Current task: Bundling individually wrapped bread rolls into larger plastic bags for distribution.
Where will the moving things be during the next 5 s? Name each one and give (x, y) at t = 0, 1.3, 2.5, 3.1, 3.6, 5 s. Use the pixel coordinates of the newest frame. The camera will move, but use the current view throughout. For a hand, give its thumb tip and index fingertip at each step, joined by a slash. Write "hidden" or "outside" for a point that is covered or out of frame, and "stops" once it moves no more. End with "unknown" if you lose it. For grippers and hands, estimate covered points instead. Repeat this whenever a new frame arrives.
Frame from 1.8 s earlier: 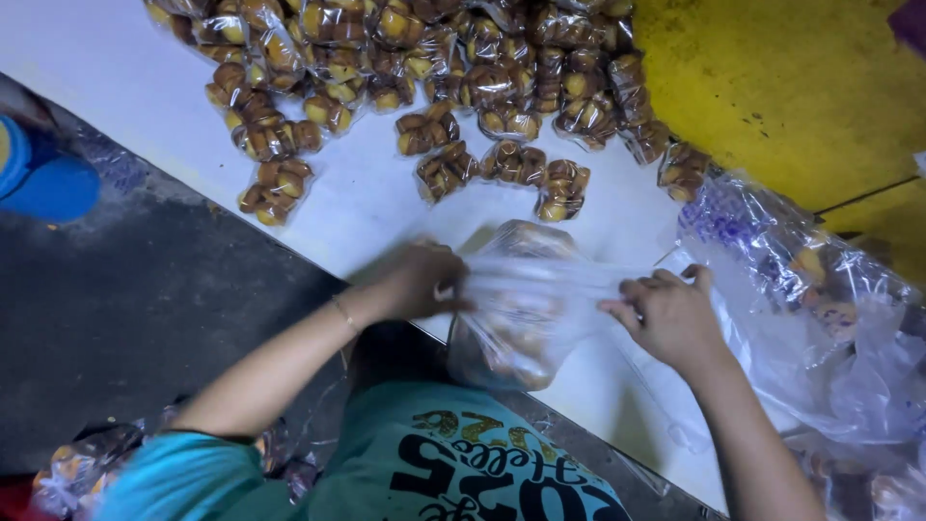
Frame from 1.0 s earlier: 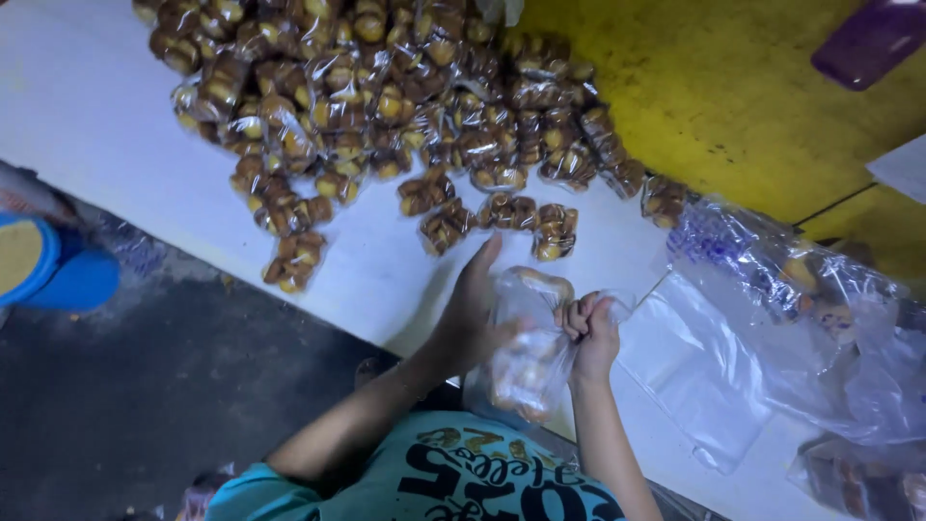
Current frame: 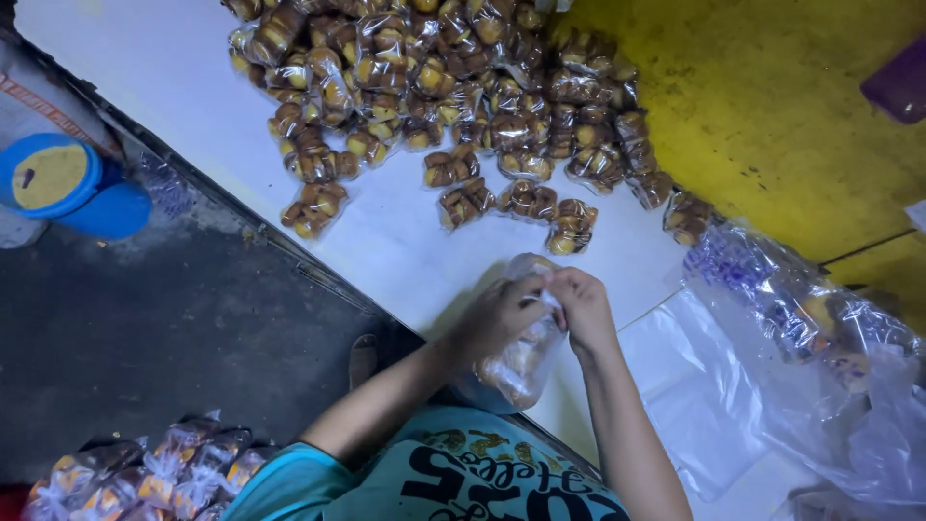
clear plastic bag filled with rolls: (514, 336) (504, 306) (498, 307) outside (823, 511) (823, 511)
translucent plastic carrier bag: (692, 391) (692, 391) (692, 391) (692, 391) (725, 377) (545, 254)
left hand: (538, 313)/(543, 304) (530, 306)/(519, 308) (457, 307)/(459, 322) (691, 402)/(716, 417) (630, 382)/(632, 381) (473, 184)/(492, 172)
right hand: (547, 275)/(545, 286) (556, 294)/(569, 273) (508, 302)/(522, 295) outside (689, 413)/(710, 388) (625, 275)/(645, 259)

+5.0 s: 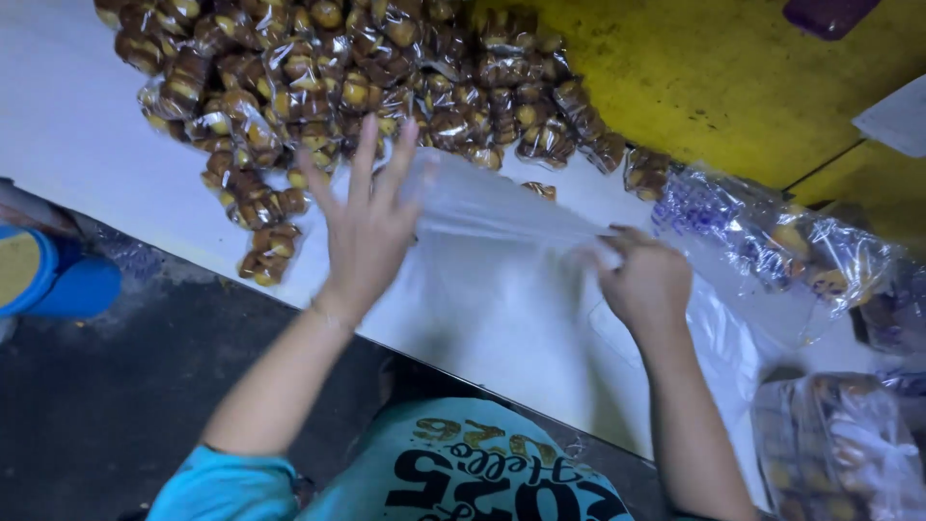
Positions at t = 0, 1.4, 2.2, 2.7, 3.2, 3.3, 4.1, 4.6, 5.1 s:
translucent plastic carrier bag: (499, 268) (421, 314) (456, 350) (462, 329) (371, 288) (314, 275) (168, 318) (292, 376) (322, 373)
pair of wrapped bread roll packs: (538, 192) (538, 192) (477, 214) (468, 283) hidden hidden hidden (261, 380) hidden
pair of wrapped bread roll packs: (407, 200) (407, 200) (407, 200) (407, 200) (407, 200) (407, 200) (396, 205) (430, 293) (350, 360)
left hand: (412, 212)/(428, 196) (358, 295)/(368, 279) (409, 318)/(410, 319) (415, 291)/(427, 279) (400, 296)/(407, 291) (350, 316)/(358, 311) (101, 333)/(140, 315) (233, 338)/(255, 352) (267, 334)/(306, 305)
right hand: (585, 268)/(602, 245) (470, 345)/(462, 327) (486, 230)/(482, 190) (461, 278)/(471, 274) (398, 284)/(414, 265) (348, 322)/(344, 303) (401, 217)/(385, 196) (431, 319)/(415, 264) (324, 355)/(333, 304)

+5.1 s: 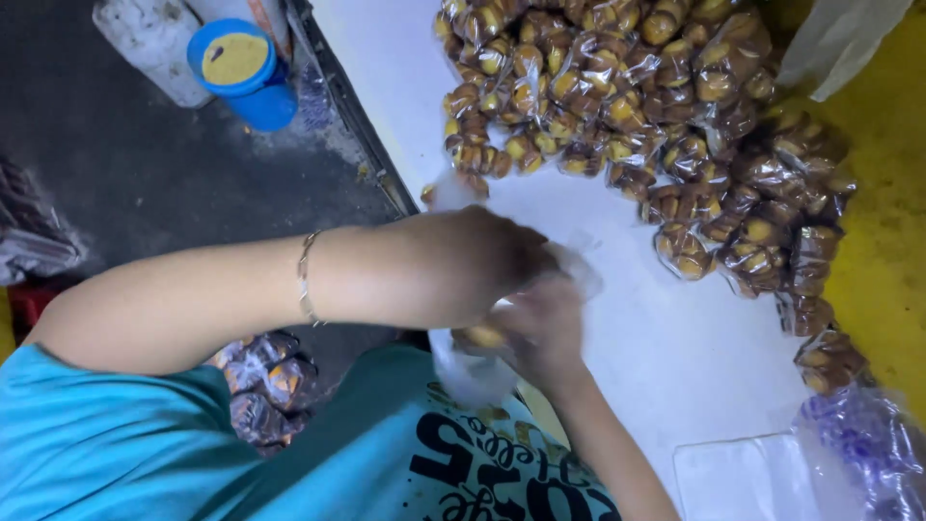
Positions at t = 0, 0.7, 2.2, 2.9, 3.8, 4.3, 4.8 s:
translucent plastic carrier bag: (485, 344) (341, 155) (599, 379) (508, 231) (554, 259) (599, 232) (621, 256)
wrapped bread roll pack: (451, 190) (477, 251) hidden hidden hidden hidden hidden
pair of wrapped bread roll packs: (719, 258) (719, 258) (719, 258) (717, 237) (548, 238) hidden hidden
wrapped bread roll pack: (805, 314) (805, 314) (805, 314) (805, 314) (805, 314) (805, 314) (825, 355)
left hand: (480, 286)/(520, 283) (335, 114)/(393, 116) (591, 303)/(629, 324) (500, 187)/(529, 203) (564, 167)/(601, 166) (634, 195)/(678, 183) (631, 192)/(642, 175)
right hand: (479, 322)/(519, 287) (445, 266)/(469, 240) (577, 376)/(564, 344) (706, 259)/(748, 232) (543, 278)/(547, 268) (767, 276)/(791, 272) (832, 360)/(861, 357)

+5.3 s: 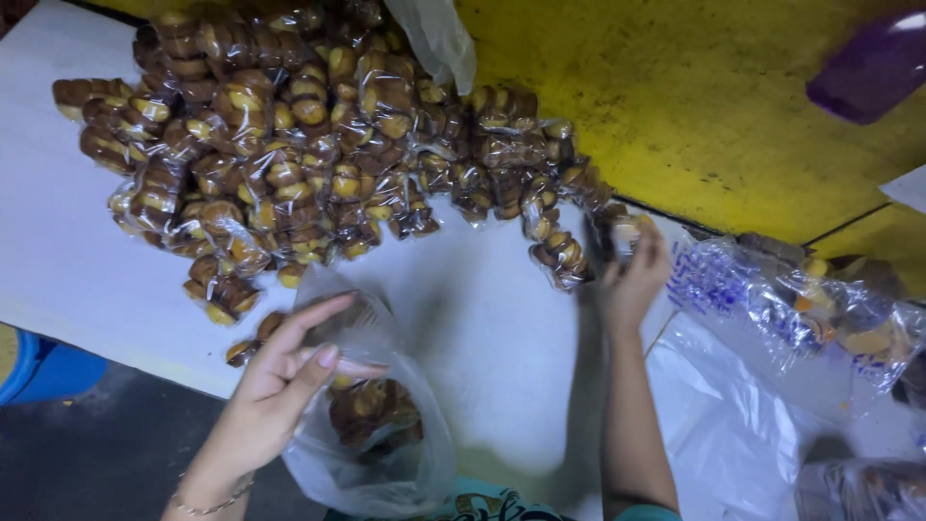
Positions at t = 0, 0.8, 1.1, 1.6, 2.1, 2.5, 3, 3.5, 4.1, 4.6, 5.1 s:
translucent plastic carrier bag: (370, 412) (375, 403) (383, 410) (404, 426) (437, 396) (445, 401) (464, 398) (462, 402) (434, 387) (431, 404) (437, 433)
wrapped bread roll pack: (560, 258) (560, 258) (512, 206) (518, 429) hidden hidden hidden hidden hidden hidden hidden
left hand: (338, 351)/(353, 295) (367, 348)/(420, 295) (387, 330)/(420, 268) (492, 391)/(537, 322) (402, 305)/(417, 268) (478, 252)/(500, 234) (454, 429)/(449, 395) (435, 369)/(428, 378) (403, 323)/(418, 320) (444, 312)/(453, 320) (443, 357)/(443, 359)
right hand: (613, 268)/(645, 230) (402, 401)/(409, 400) (509, 220)/(512, 220) (503, 442)/(499, 428) (402, 304)/(383, 303) (458, 341)/(454, 330) (489, 453)/(519, 428) (520, 325)/(505, 333) (511, 329)/(495, 351) (437, 377)/(445, 326) (449, 353)/(443, 331)

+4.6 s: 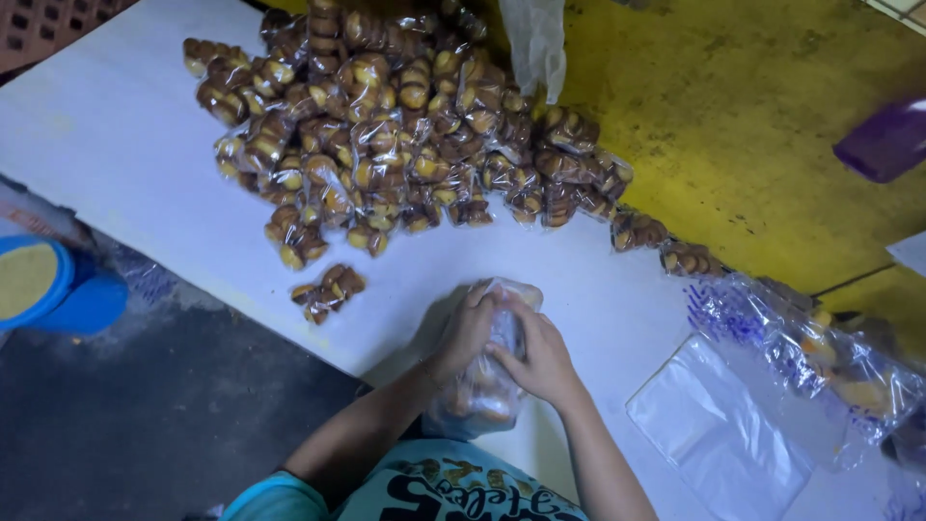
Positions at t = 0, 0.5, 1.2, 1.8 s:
translucent plastic carrier bag: (480, 362) (488, 382) (449, 345) (439, 333)
left hand: (502, 286)/(505, 296) (505, 315)/(506, 316) (467, 305)/(477, 313) (469, 331)/(473, 333)
right hand: (494, 334)/(507, 292) (509, 314)/(505, 295) (480, 330)/(480, 306) (489, 312)/(508, 284)

